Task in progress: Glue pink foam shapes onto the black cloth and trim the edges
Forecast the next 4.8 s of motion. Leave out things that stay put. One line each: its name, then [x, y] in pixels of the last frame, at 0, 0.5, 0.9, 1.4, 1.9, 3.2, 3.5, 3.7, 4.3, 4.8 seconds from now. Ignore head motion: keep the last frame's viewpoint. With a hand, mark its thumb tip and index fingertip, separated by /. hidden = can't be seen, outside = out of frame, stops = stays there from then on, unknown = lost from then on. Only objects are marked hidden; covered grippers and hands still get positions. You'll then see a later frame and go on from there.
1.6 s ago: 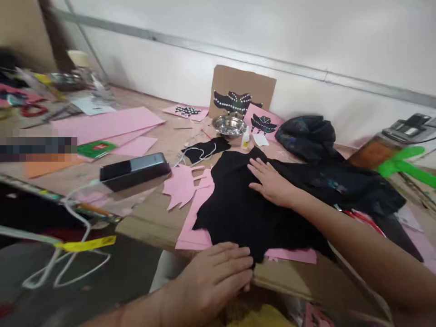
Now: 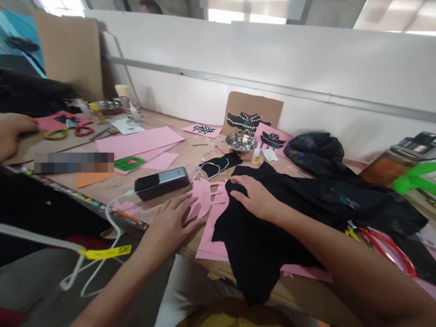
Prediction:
pink foam cutout shape: [202, 195] [202, 198] [198, 205] [196, 207] [190, 188] [259, 205] [260, 206] [260, 205] [260, 206] [263, 211]
small glue bottle with yellow label: [256, 155] [256, 155] [256, 155] [256, 155] [256, 155] [256, 155] [256, 155] [256, 155] [259, 149] [273, 193]
left hand: [204, 219]/[199, 201] [202, 219]/[198, 200] [203, 218]/[197, 199] [203, 219]/[197, 197] [192, 199]/[183, 181] [251, 234]/[257, 219] [253, 244]/[259, 226] [252, 245]/[259, 226] [253, 243]/[260, 225] [263, 181]/[260, 180]
right hand: [231, 193]/[228, 182] [204, 189]/[209, 174] [199, 191]/[206, 180] [197, 194]/[204, 191] [191, 175]/[193, 172] [263, 198]/[263, 184] [268, 182]/[269, 173] [265, 166]/[268, 161] [252, 155]/[253, 154] [267, 203]/[265, 193]

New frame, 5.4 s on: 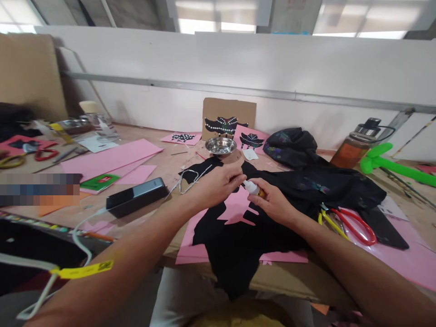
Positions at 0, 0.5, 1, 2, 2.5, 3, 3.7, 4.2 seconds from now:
small glue bottle with yellow label: [254, 189] [254, 183] [254, 185] [258, 179] [258, 181] [257, 188] [259, 184] [250, 186]
left hand: [246, 177]/[237, 186] [245, 169]/[237, 182] [244, 169]/[236, 181] [253, 189]/[248, 199] [238, 233]/[241, 225] [237, 237]/[238, 233] [234, 239]/[235, 236] [233, 235]/[237, 234]
right hand: [248, 196]/[245, 185] [250, 190]/[250, 183] [249, 192]/[248, 185] [252, 188]/[250, 177] [253, 188]/[257, 178] [251, 191]/[255, 187] [256, 186]/[258, 180] [246, 194]/[247, 180]

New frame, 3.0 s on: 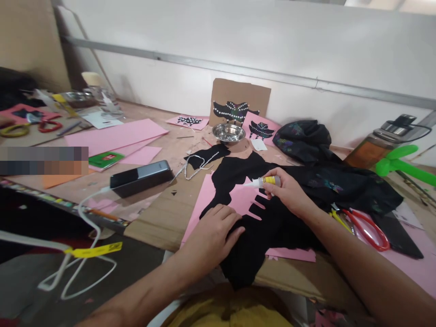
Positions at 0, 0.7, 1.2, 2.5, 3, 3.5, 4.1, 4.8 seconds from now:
pink foam cutout shape: [245, 199] [245, 199] [245, 199] [241, 212] [244, 211] [245, 211] [245, 210] [244, 205]
small glue bottle with yellow label: [267, 182] [270, 178] [261, 179] [257, 188] stops
left hand: [243, 229]/[244, 225] [240, 231]/[241, 227] [239, 227]/[243, 226] [229, 202]/[233, 199] [230, 198]/[233, 202] [231, 197]/[234, 196] [232, 196]/[232, 197] [236, 197]/[233, 190]
right hand: [261, 184]/[265, 180] [267, 179]/[269, 173] [256, 187]/[258, 172] [253, 197]/[252, 178] stops

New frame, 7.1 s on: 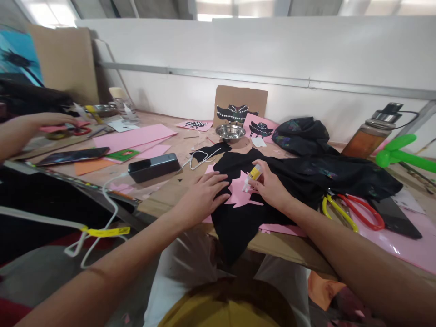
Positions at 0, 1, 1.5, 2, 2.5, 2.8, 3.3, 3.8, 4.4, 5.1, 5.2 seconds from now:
small glue bottle with yellow label: [254, 174] [247, 173] [248, 165] [245, 174] [248, 172] [247, 172] [250, 171] [246, 172] [243, 170] [250, 172] [250, 171]
left hand: [231, 197]/[232, 188] [238, 211]/[239, 204] [235, 210]/[237, 209] [235, 208]/[238, 207] [235, 208]/[238, 207] [236, 208]/[238, 207] [235, 208]/[238, 207] [238, 184]/[237, 174] [245, 175]/[247, 169] [238, 184]/[238, 181] [238, 196]/[241, 197]
right hand: [250, 182]/[251, 165] [242, 178]/[245, 167] [242, 172]/[247, 163] [239, 181]/[244, 173] [241, 179]/[248, 172] [241, 179]/[247, 176] [243, 179]/[249, 174] [241, 181]/[246, 177] [249, 179]/[246, 173] [240, 177]/[249, 178] [240, 178]/[250, 178]

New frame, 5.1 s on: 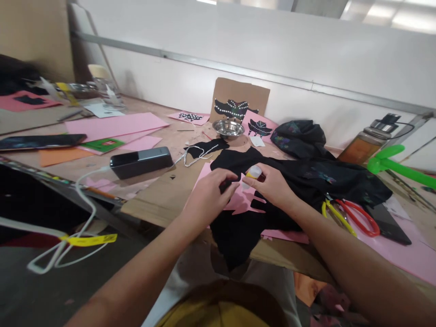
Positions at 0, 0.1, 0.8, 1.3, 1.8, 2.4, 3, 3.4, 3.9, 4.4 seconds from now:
small glue bottle with yellow label: [253, 174] [252, 173] [247, 173] [246, 172] [243, 169] stops
left hand: [239, 186]/[240, 183] [240, 199]/[242, 200] [242, 211]/[242, 216] [242, 209]/[242, 216] [243, 209]/[242, 217] [243, 210]/[241, 216] [243, 210]/[241, 217] [242, 210]/[241, 215] [241, 212]/[241, 215] [242, 218]/[244, 214]
right hand: [242, 179]/[251, 180] [242, 179]/[251, 180] [238, 175]/[251, 179] [236, 175]/[249, 179] [235, 172]/[248, 175] [231, 169]/[245, 172] stops

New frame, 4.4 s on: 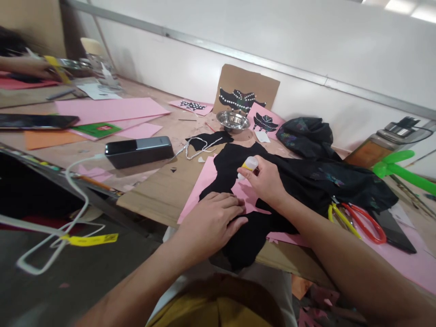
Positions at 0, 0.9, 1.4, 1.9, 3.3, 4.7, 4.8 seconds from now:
small glue bottle with yellow label: [248, 166] [245, 170] [242, 172] [242, 173] [247, 167] [256, 165] [256, 164]
right hand: [238, 169]/[253, 174] [236, 174]/[250, 178] [232, 176]/[247, 180] [231, 177]/[246, 181] [237, 171]/[253, 175] [247, 166]/[260, 171] [248, 166]/[261, 171]

